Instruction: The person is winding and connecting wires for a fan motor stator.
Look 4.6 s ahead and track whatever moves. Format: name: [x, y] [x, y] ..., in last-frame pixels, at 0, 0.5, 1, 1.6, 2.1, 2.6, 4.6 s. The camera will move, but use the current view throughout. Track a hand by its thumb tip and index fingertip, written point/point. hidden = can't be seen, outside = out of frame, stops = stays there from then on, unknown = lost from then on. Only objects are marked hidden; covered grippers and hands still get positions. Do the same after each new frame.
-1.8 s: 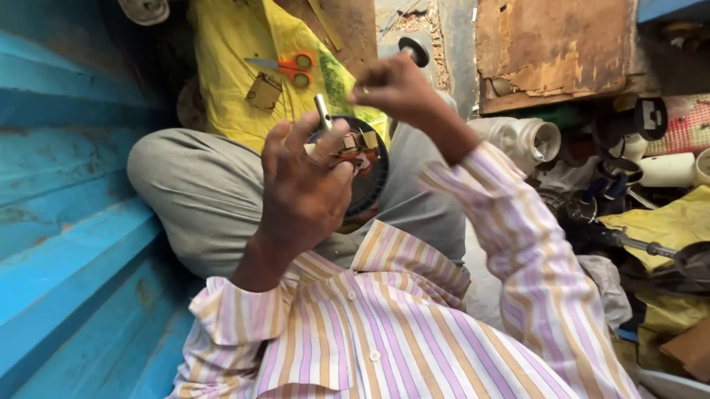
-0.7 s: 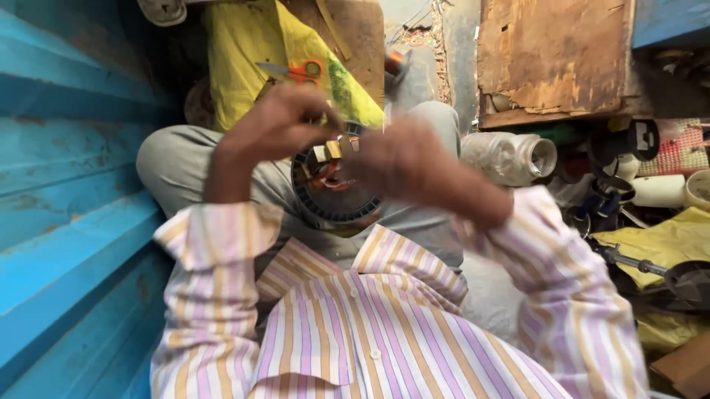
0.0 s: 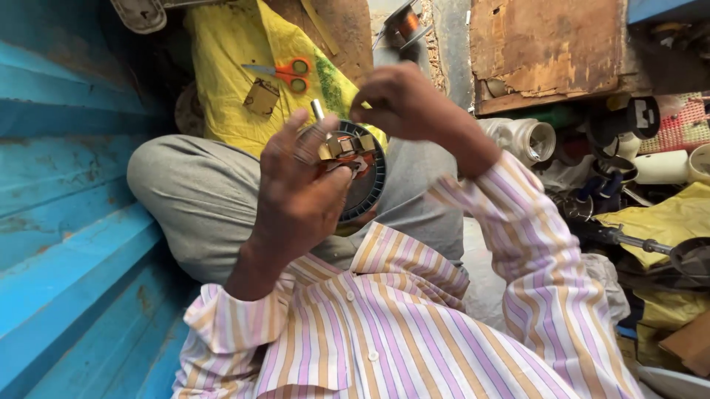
fan motor stator with shaft: [337, 152] [336, 154] [329, 167] [332, 154] [327, 148] [330, 153] [332, 160]
small copper wire spool: [406, 24] [398, 17] [399, 19] [400, 21] [386, 24] hidden hidden
left hand: [348, 170]/[349, 159] [345, 164]/[342, 154] [331, 112]/[317, 106] [356, 163]/[349, 159] [340, 162]/[343, 153] [324, 85]/[312, 81] [333, 108]/[315, 104]
right hand: [353, 116]/[354, 111] [373, 202]/[361, 198] [348, 59]/[371, 65] [347, 91]/[351, 88] [375, 206]/[372, 199] [348, 6]/outside [359, 74]/[365, 80]

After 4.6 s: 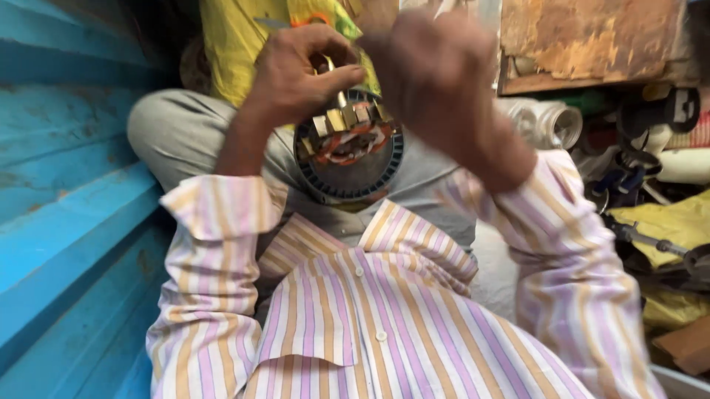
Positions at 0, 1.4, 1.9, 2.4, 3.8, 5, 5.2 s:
fan motor stator with shaft: [347, 125] hidden [350, 113] [358, 117] [361, 112] [386, 120] [377, 119]
right hand: [393, 26]/[400, 33] [377, 158]/[388, 150] [404, 182]/[397, 172] unknown

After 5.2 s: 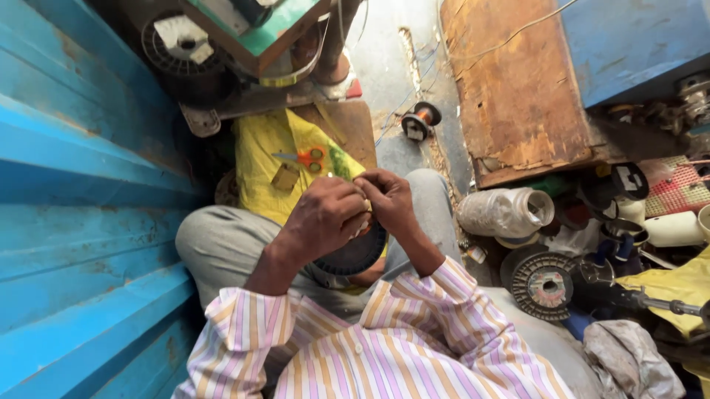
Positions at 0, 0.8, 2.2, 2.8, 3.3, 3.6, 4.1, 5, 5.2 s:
fan motor stator with shaft: [357, 219] [342, 210] [341, 217] [337, 217] [337, 214] [334, 218] [335, 209] [340, 219] [341, 208]
small copper wire spool: [420, 121] [409, 118] [393, 120] [403, 125] [406, 130] [380, 122] [379, 122] [379, 122] [391, 122]
left hand: [368, 216]/[360, 209] [348, 241]/[360, 225] [334, 202]/[333, 196] [339, 173]/[329, 169] [345, 205]/[339, 204] [333, 198]/[333, 191] [337, 172]/[333, 168] [343, 210]/[344, 204] [357, 229]/[357, 220]
right hand: [360, 183]/[357, 184] [402, 222]/[396, 217] [369, 225]/[379, 229] [358, 170]/[362, 170] [357, 165]/[361, 164] [367, 226]/[363, 226] [361, 137]/[363, 144] [377, 244]/[383, 245] [375, 182]/[386, 180]

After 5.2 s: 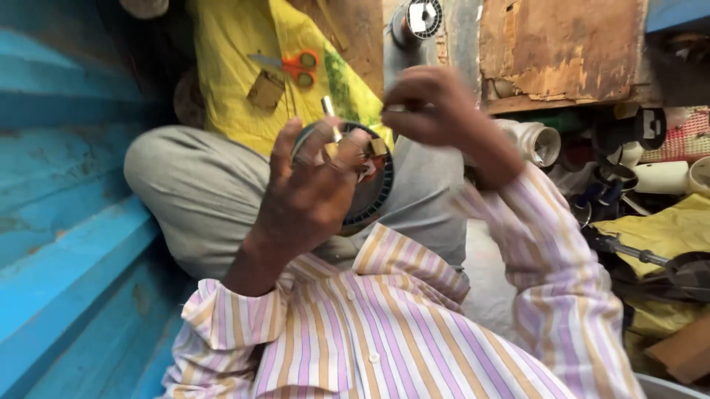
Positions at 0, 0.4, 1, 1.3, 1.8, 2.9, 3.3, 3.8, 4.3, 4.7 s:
fan motor stator with shaft: [344, 155] [337, 152] [336, 160] [340, 154] [342, 150] [348, 147] [351, 149] [352, 142] [333, 145] [346, 138]
small copper wire spool: [418, 21] [413, 21] [404, 34] [388, 39] hidden hidden hidden hidden hidden hidden
left hand: [365, 185]/[365, 175] [340, 130]/[333, 117] [340, 103]/[336, 93] [352, 175]/[358, 164] [344, 144]/[338, 137] [353, 187]/[362, 170] [353, 187]/[362, 170] [359, 169]/[362, 152] [333, 118]/[330, 112] [358, 146]/[352, 139]
right hand: [385, 109]/[399, 108] [377, 146]/[378, 147] [359, 100]/[372, 97] [384, 137]/[380, 131] [378, 177]/[374, 179] [400, 155]/[403, 151] [381, 149]/[378, 142] [371, 110]/[373, 99] [364, 134]/[366, 134] [356, 86]/[362, 86]

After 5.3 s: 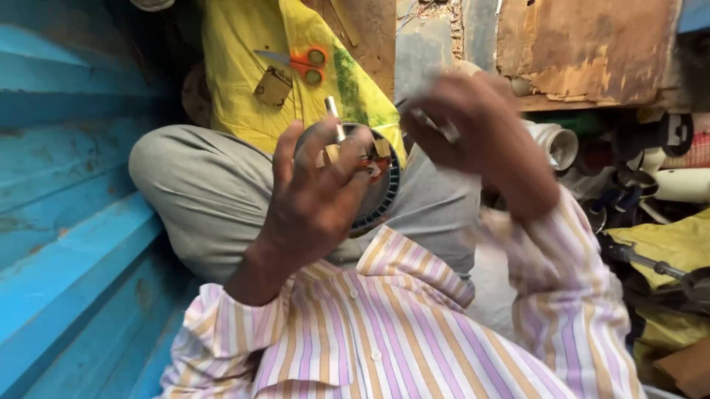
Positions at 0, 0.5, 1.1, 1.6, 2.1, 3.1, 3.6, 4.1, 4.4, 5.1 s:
left hand: [360, 178]/[368, 169] [346, 139]/[345, 129] [348, 97]/[341, 89] [361, 135]/[349, 129] [371, 185]/[374, 170] [348, 94]/[341, 89] [366, 172]/[368, 155] [348, 160]/[345, 148] [353, 145]/[348, 136] [347, 119]/[341, 111]
right hand: [396, 137]/[397, 129] [378, 177]/[375, 175] [369, 88]/[379, 92] [364, 81]/[368, 78] [401, 148]/[398, 140] [366, 66]/[375, 65] [377, 88]/[378, 81] [397, 189]/[392, 185] [368, 69]/[371, 64] [373, 61]/[372, 54]

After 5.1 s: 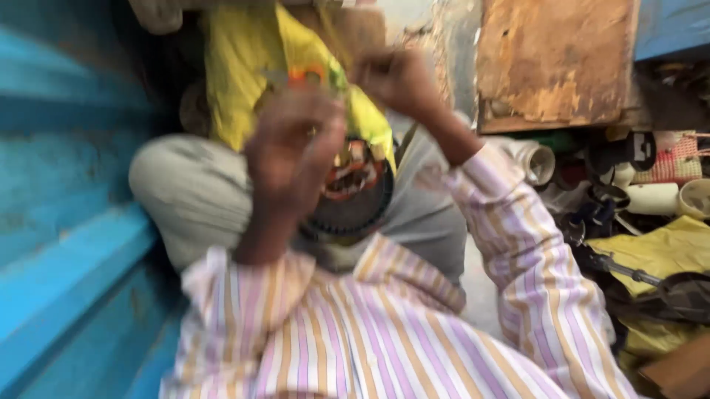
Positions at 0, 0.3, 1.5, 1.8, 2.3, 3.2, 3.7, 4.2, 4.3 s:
fan motor stator with shaft: [344, 166] [336, 166] [354, 181] [347, 181] [353, 186] [345, 193] [357, 179] [352, 169] [356, 176]
left hand: [342, 141]/[337, 133] [338, 151]/[337, 143] [362, 163]/[352, 120] [348, 158]/[342, 153] [364, 172]/[358, 171] [360, 136]/[350, 128] [381, 207]/[359, 193] [356, 179]/[358, 166] [376, 205]/[371, 198]
right hand: [361, 95]/[360, 89] [369, 175]/[368, 173] [357, 92]/[362, 93] [371, 195]/[383, 195] [365, 109]/[368, 106] [373, 101]/[375, 99] [379, 129]/[383, 124] [393, 209]/[390, 203] [394, 151]/[394, 144]

